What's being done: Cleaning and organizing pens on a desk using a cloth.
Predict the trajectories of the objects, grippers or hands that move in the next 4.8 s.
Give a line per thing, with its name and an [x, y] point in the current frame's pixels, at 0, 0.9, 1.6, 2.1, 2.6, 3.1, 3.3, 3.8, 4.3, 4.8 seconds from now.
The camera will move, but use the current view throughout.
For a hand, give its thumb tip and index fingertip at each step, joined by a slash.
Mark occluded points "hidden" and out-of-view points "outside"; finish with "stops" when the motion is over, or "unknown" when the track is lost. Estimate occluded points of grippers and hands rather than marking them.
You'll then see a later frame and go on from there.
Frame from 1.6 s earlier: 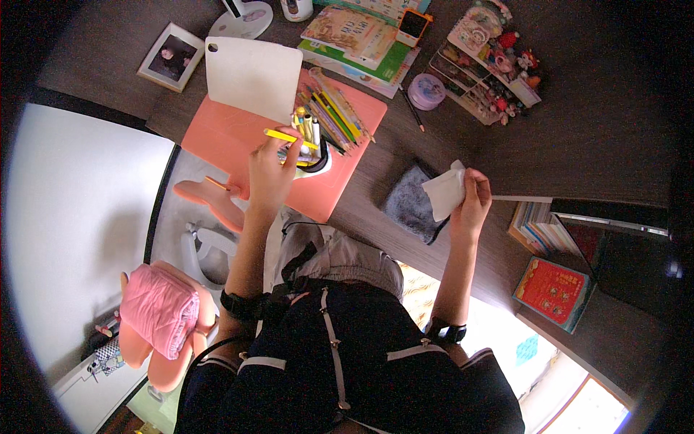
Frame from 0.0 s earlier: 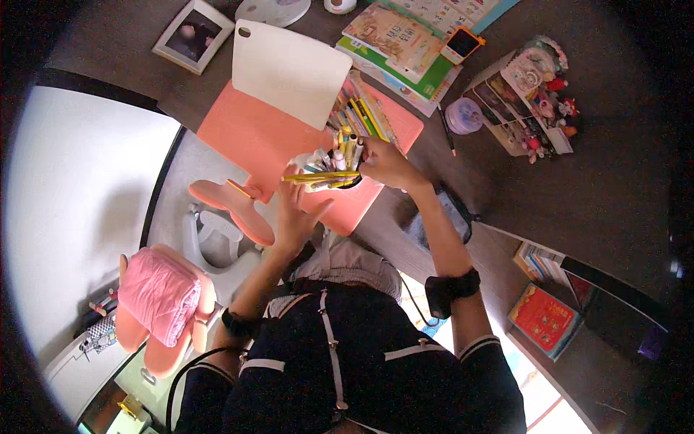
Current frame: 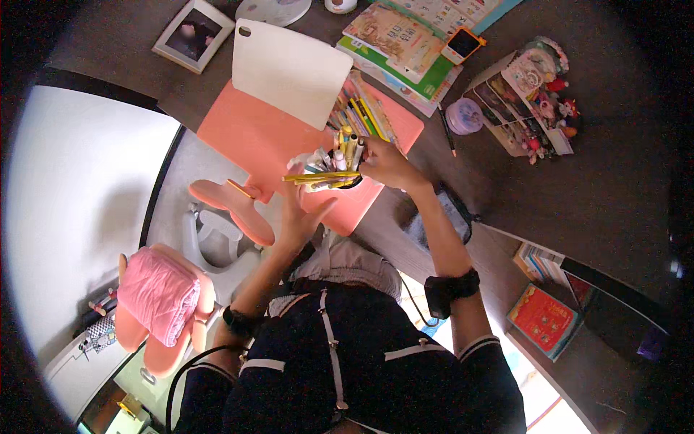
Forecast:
yellow pencils: [321, 177] [334, 164] [334, 172] stops
white wipe cloth: hidden hidden [430, 180] [407, 163] [417, 171] [396, 255] [381, 265] [396, 250] [395, 281] [392, 255]
pair of peach patterned pencils: [388, 130] [388, 130] [388, 130] [390, 125] [404, 131] [383, 201] [363, 204] [374, 226] [390, 233] [379, 220]
left hand: [335, 201]/[300, 165] [349, 170]/[332, 138] [326, 187]/[303, 148] [289, 183]/[269, 156] [290, 186]/[279, 164] [374, 215]/[376, 208] [371, 207]/[374, 209] [374, 209]/[383, 215] [396, 226]/[398, 226] [386, 215]/[386, 216]
right hand: [361, 166]/[352, 146] [349, 161]/[344, 139] [422, 149]/[424, 143] [391, 140]/[405, 140] [399, 143]/[407, 148] [384, 227]/[381, 223] [373, 242]/[370, 237] [414, 227]/[398, 219] [385, 264]/[376, 251] [407, 258]/[399, 233]

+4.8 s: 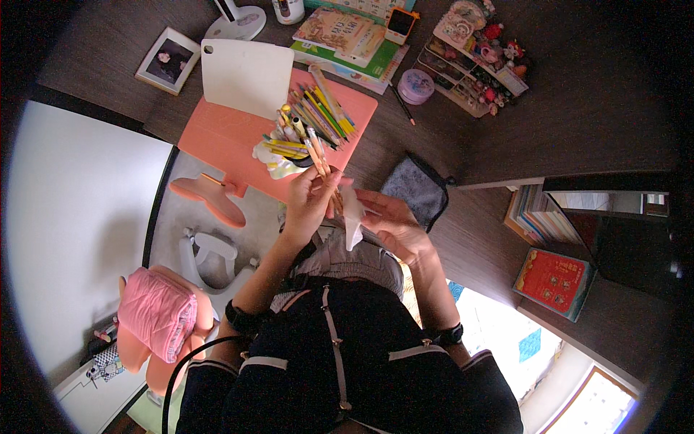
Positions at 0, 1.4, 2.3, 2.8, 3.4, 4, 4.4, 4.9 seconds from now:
white wipe cloth: [351, 216] [376, 185] [375, 192] [367, 201] [344, 225] [337, 227] [336, 227] [351, 214]
pair of peach patterned pencils: [325, 176] [318, 178] [328, 185] [333, 188] [340, 187] [336, 185] [338, 186] [359, 172]
left hand: [336, 174]/[339, 179] [323, 166]/[329, 172] [333, 174]/[340, 177] [340, 178]/[346, 183] [347, 186]/[355, 184] [345, 182]/[351, 184] [340, 178]/[354, 180] [335, 174]/[345, 168]
right hand: [367, 214]/[357, 195] [411, 184]/[413, 179] [391, 189]/[389, 191] [387, 188]/[368, 185] [348, 223]/[337, 209] [339, 227]/[332, 220] [341, 226]/[339, 226] [354, 200]/[345, 195]

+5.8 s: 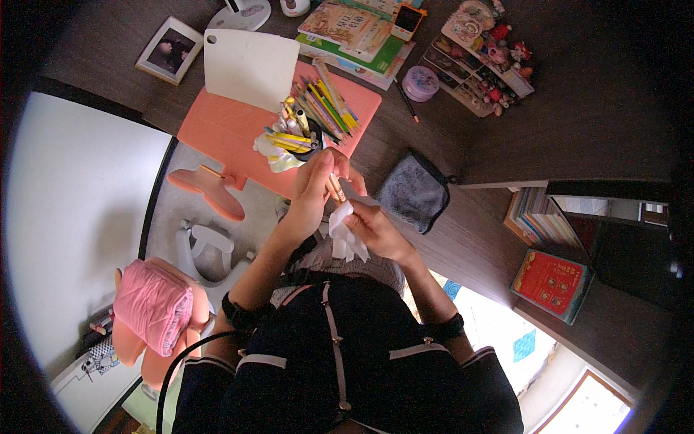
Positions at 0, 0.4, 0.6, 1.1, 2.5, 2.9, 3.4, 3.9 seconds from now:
white wipe cloth: [345, 232] [341, 235] [341, 228] [329, 232] [358, 232] [376, 201] [347, 203] [380, 149]
pair of peach patterned pencils: [337, 193] [313, 196] [314, 194] [313, 192] [307, 184] [312, 201] [350, 185] [390, 155]
left hand: [322, 152]/[338, 175] [276, 137]/[288, 163] [281, 137]/[291, 162] [296, 137]/[305, 164] [273, 133]/[291, 141] [268, 136]/[287, 142] [336, 145]/[336, 148] [370, 182]/[358, 183]
right hand: [343, 219]/[340, 215] [342, 223]/[336, 219] [344, 216]/[335, 210] [325, 222]/[319, 223] [353, 235]/[336, 219] [394, 190]/[371, 188] [351, 194]/[343, 193] [401, 150]/[388, 145]

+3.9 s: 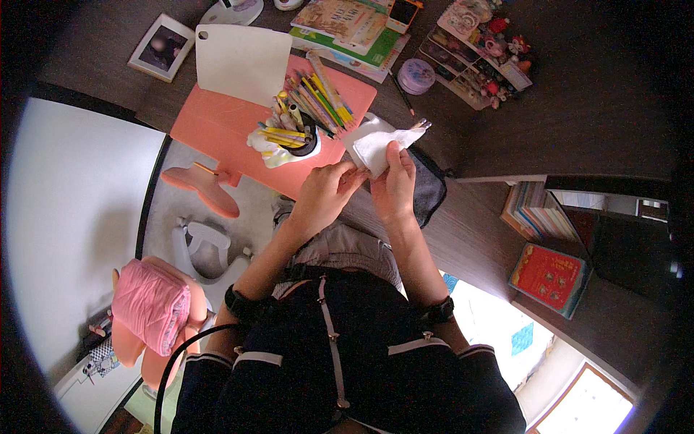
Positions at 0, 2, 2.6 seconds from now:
white wipe cloth: [376, 143] [414, 154] [371, 144]
pair of peach patterned pencils: [387, 149] [372, 190] [324, 152]
left hand: [367, 176]/[354, 177] [363, 207]/[354, 213] [320, 171]/[327, 178]
right hand: [398, 143]/[385, 138] [414, 153]/[409, 145] [374, 146]/[381, 130]

